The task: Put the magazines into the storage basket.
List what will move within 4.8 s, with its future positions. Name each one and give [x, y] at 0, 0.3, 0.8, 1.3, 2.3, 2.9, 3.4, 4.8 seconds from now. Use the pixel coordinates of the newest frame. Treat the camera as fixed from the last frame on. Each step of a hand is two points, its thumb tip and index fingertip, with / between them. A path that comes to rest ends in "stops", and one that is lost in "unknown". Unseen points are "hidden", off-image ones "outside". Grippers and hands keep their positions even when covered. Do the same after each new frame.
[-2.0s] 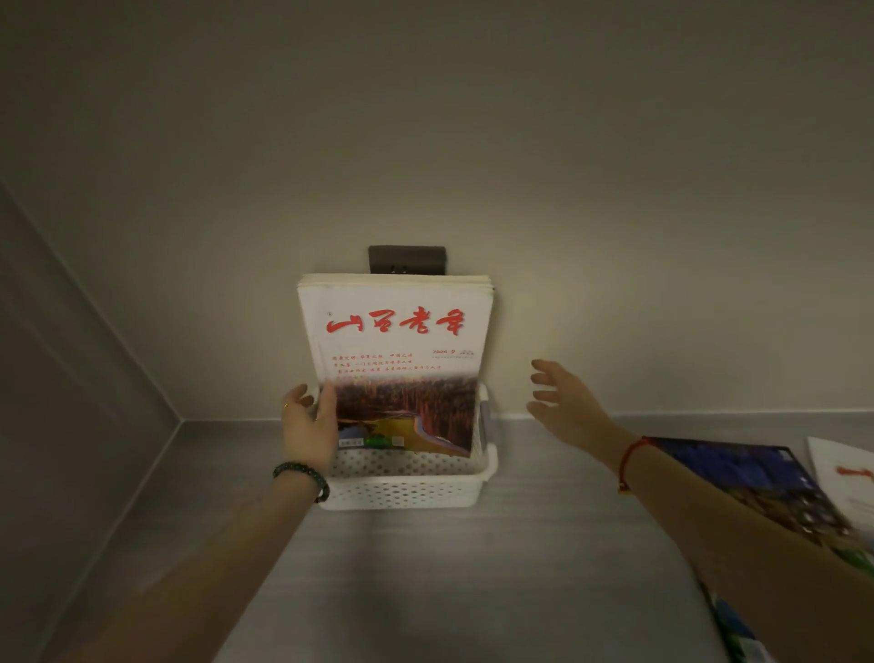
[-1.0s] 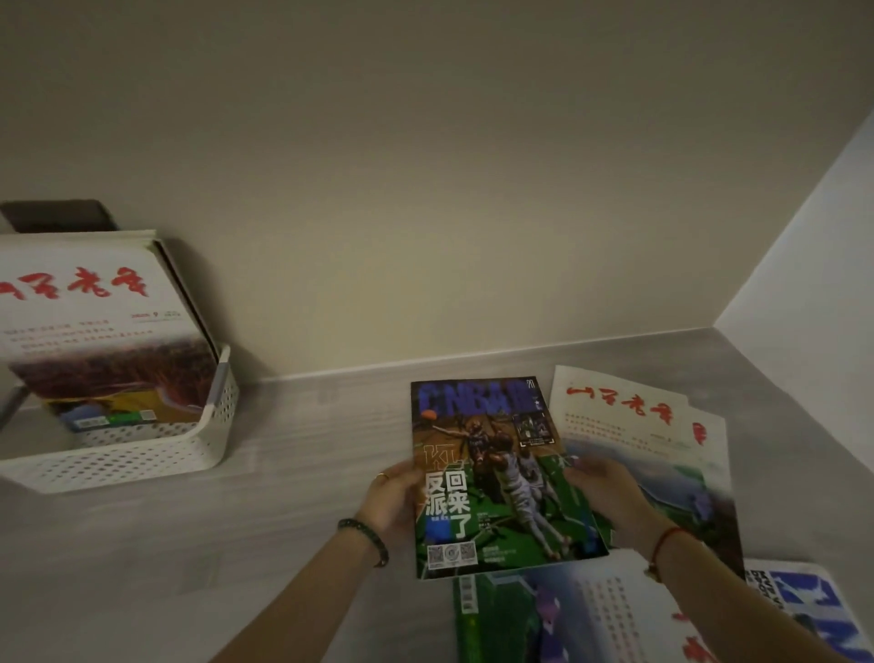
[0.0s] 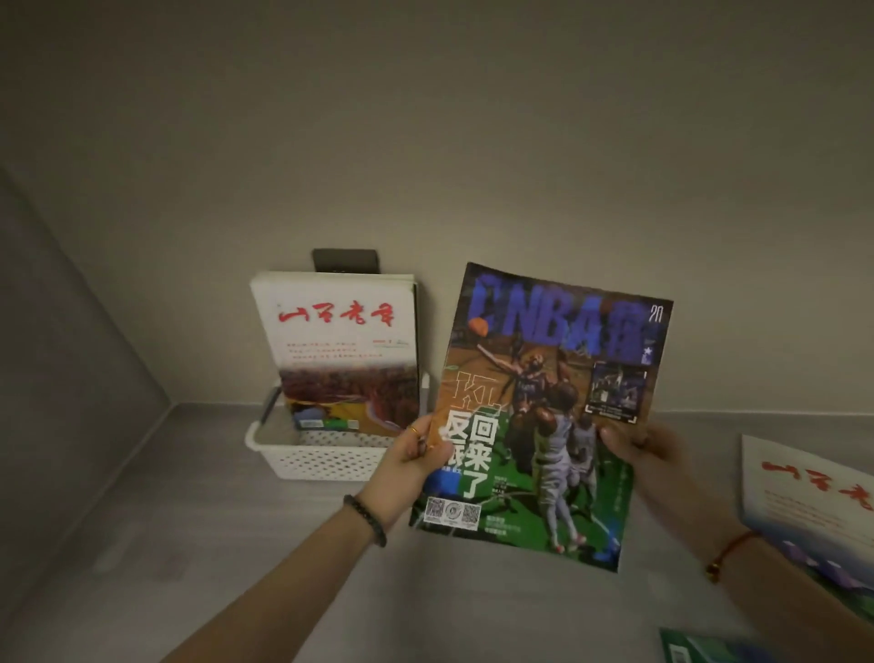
dark NBA magazine with green court cover: [544, 413] [390, 312] [347, 347] [361, 371] [366, 380] [366, 380] [366, 380] hidden
white magazine with red title and green landscape: [710, 649] [710, 649] [710, 649] [710, 649] [710, 649] outside [729, 591] [361, 372]
left hand: [449, 446]/[460, 417] [302, 350]/[319, 338] [274, 359]/[281, 355] [281, 368]/[271, 367] [673, 570]/[654, 534] outside [670, 521]/[695, 515] [278, 373]/[268, 373]
right hand: [595, 432]/[587, 419] [448, 342]/[452, 328] [393, 356]/[390, 351] [397, 368]/[407, 370] outside outside outside [402, 361]/[407, 373]

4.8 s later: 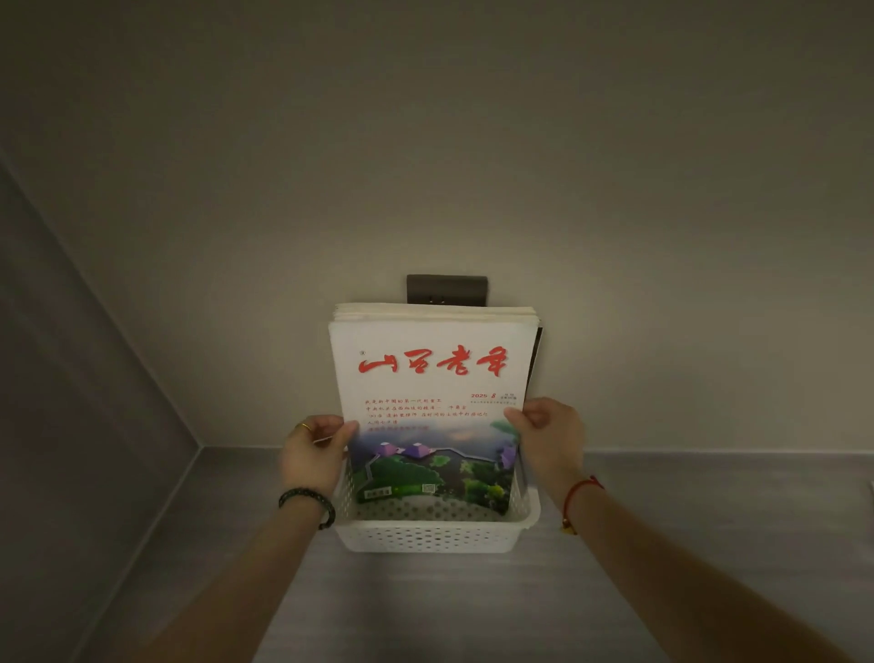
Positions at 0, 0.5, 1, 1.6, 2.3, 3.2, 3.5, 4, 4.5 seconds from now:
white magazine with red title and green landscape: outside outside outside outside outside [461, 345] [433, 385] [430, 414] [401, 408]
left hand: [354, 425]/[343, 426] [455, 492]/[452, 490] outside/[855, 643] outside outside [380, 393]/[380, 374] [357, 415]/[356, 406] [358, 435]/[330, 434] [513, 487]/[505, 488]
right hand: [507, 409]/[512, 423] [584, 479]/[585, 460] outside outside outside [587, 375]/[578, 379] [523, 401]/[517, 406] [502, 416]/[504, 424] [695, 513]/[691, 496]

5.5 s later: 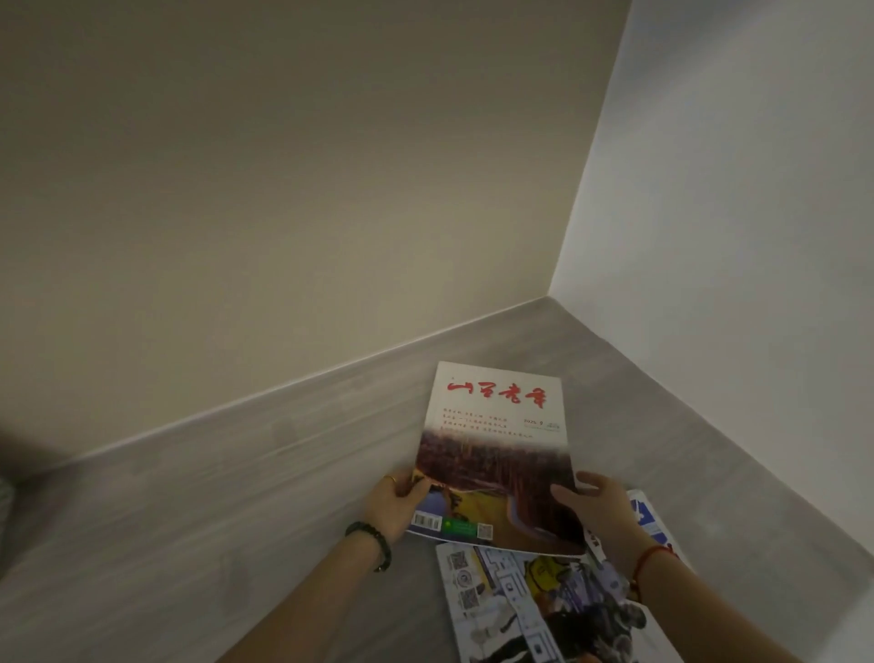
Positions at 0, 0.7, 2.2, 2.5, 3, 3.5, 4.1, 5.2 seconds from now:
white magazine with red title and brown forest: [497, 455] [399, 411] outside stops
small magazine with girl on cover: hidden [503, 450] [503, 450] [503, 450] [503, 450] [500, 455] [380, 431] outside
left hand: [428, 482]/[429, 495] [277, 466]/[286, 432] outside outside [400, 569]/[380, 526] [452, 491]/[450, 492] [316, 460]/[329, 445] outside
right hand: [553, 491]/[574, 479] [447, 488]/[445, 458] outside [221, 626]/[224, 583] [540, 597]/[556, 563] [543, 494]/[544, 501] [451, 482]/[433, 462] outside

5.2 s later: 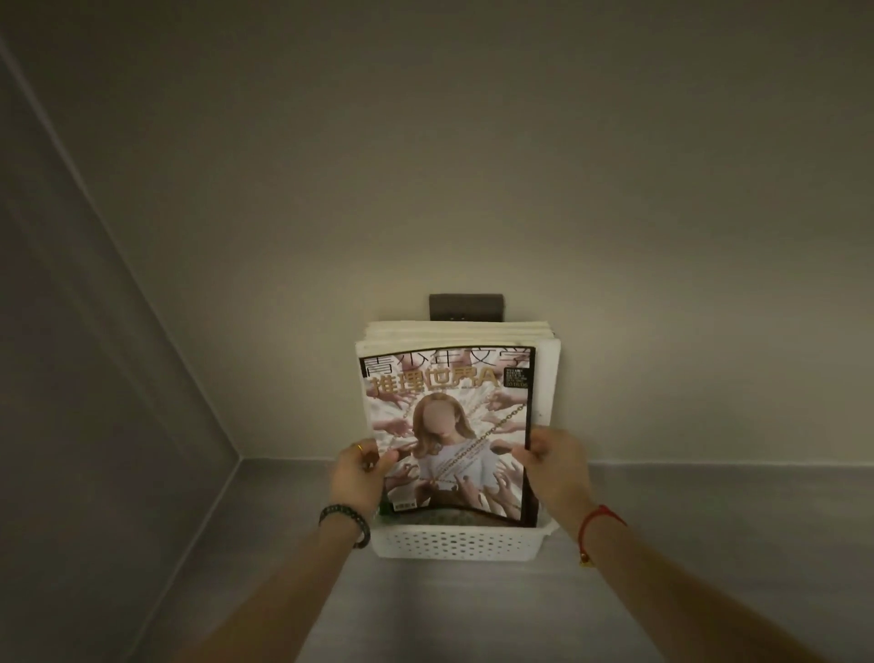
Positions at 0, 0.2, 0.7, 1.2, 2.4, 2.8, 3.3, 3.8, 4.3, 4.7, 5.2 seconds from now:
white magazine with red title and brown forest: [544, 366] [544, 366] [461, 357] [455, 353] [406, 323] stops
small magazine with girl on cover: [451, 433] [466, 449] [463, 450] [460, 446] [402, 403] stops
white NBA magazine with blue title and several players: outside outside outside outside outside outside outside outside outside [758, 617] [534, 443]
left hand: [392, 455]/[390, 466] [408, 450]/[386, 443] [401, 405]/[397, 406] [401, 396]/[404, 402] outside outside outside outside outside outside [426, 529]/[429, 516]
right hand: [512, 448]/[507, 448] [524, 449]/[541, 438] [490, 415]/[515, 384] [490, 420]/[514, 378] outside outside unknown

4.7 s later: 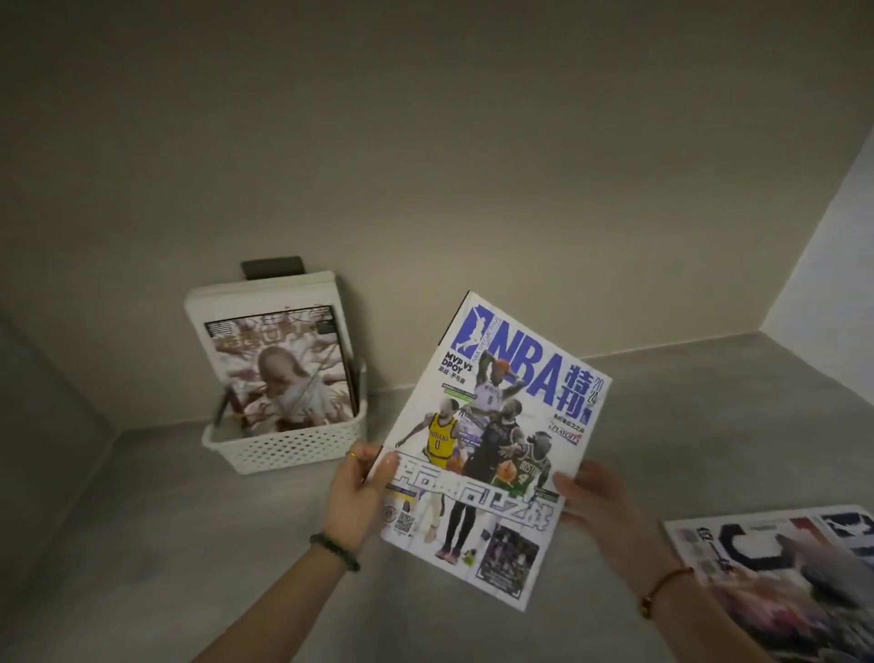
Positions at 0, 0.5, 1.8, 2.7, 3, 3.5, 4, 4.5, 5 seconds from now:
white NBA magazine with blue title and several players: [489, 448] [339, 366] [317, 383] hidden hidden hidden [252, 364] stops
white NBA magazine with large number 3: [785, 581] [785, 581] [785, 581] [785, 581] [836, 606] [839, 597] [668, 457] [350, 324] [263, 326]
left hand: [392, 458]/[385, 473] [223, 412]/[223, 403] [224, 382]/[209, 388] [694, 533]/[672, 506] [739, 552]/[701, 502] [752, 516]/[760, 530] [566, 457]/[581, 444] [266, 374]/[266, 358] [212, 375]/[213, 363]
right hand: [552, 480]/[549, 466] [382, 371]/[378, 358] [353, 370]/[348, 366] [790, 641]/[813, 609] [803, 631]/[860, 586] [831, 649]/outside [732, 494]/[727, 473] [407, 342]/[411, 335] [323, 333]/[323, 328]

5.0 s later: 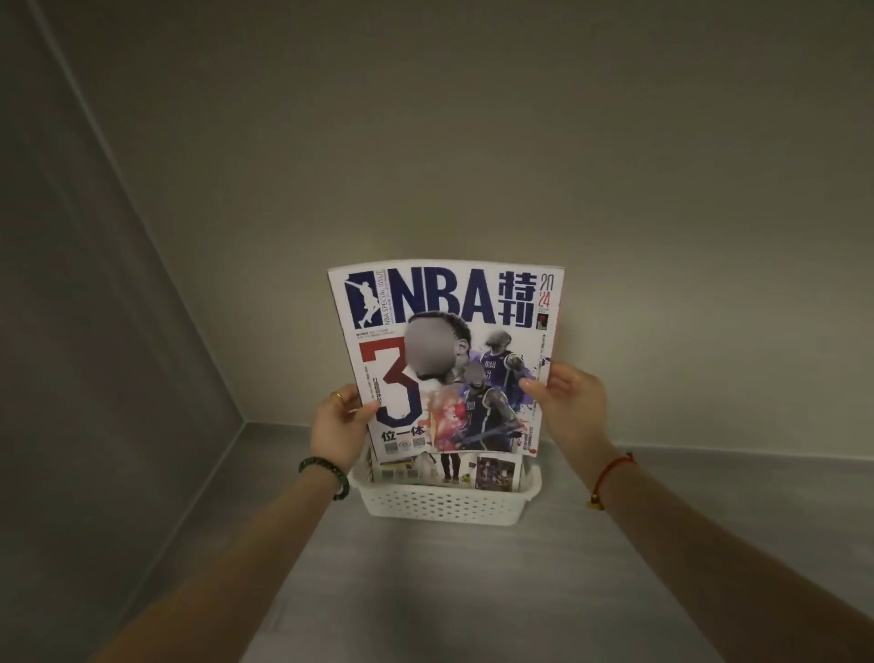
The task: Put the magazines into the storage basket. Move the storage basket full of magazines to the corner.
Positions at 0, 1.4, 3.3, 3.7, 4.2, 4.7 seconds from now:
white NBA magazine with large number 3: [448, 358] [452, 408] outside outside outside outside
white perforated storage basket: [445, 502] [445, 502] outside outside outside outside
left hand: [375, 403]/[378, 388] [404, 392]/[387, 378] outside outside outside outside
right hand: [522, 382]/[520, 373] [496, 437]/[523, 389] outside outside outside unknown

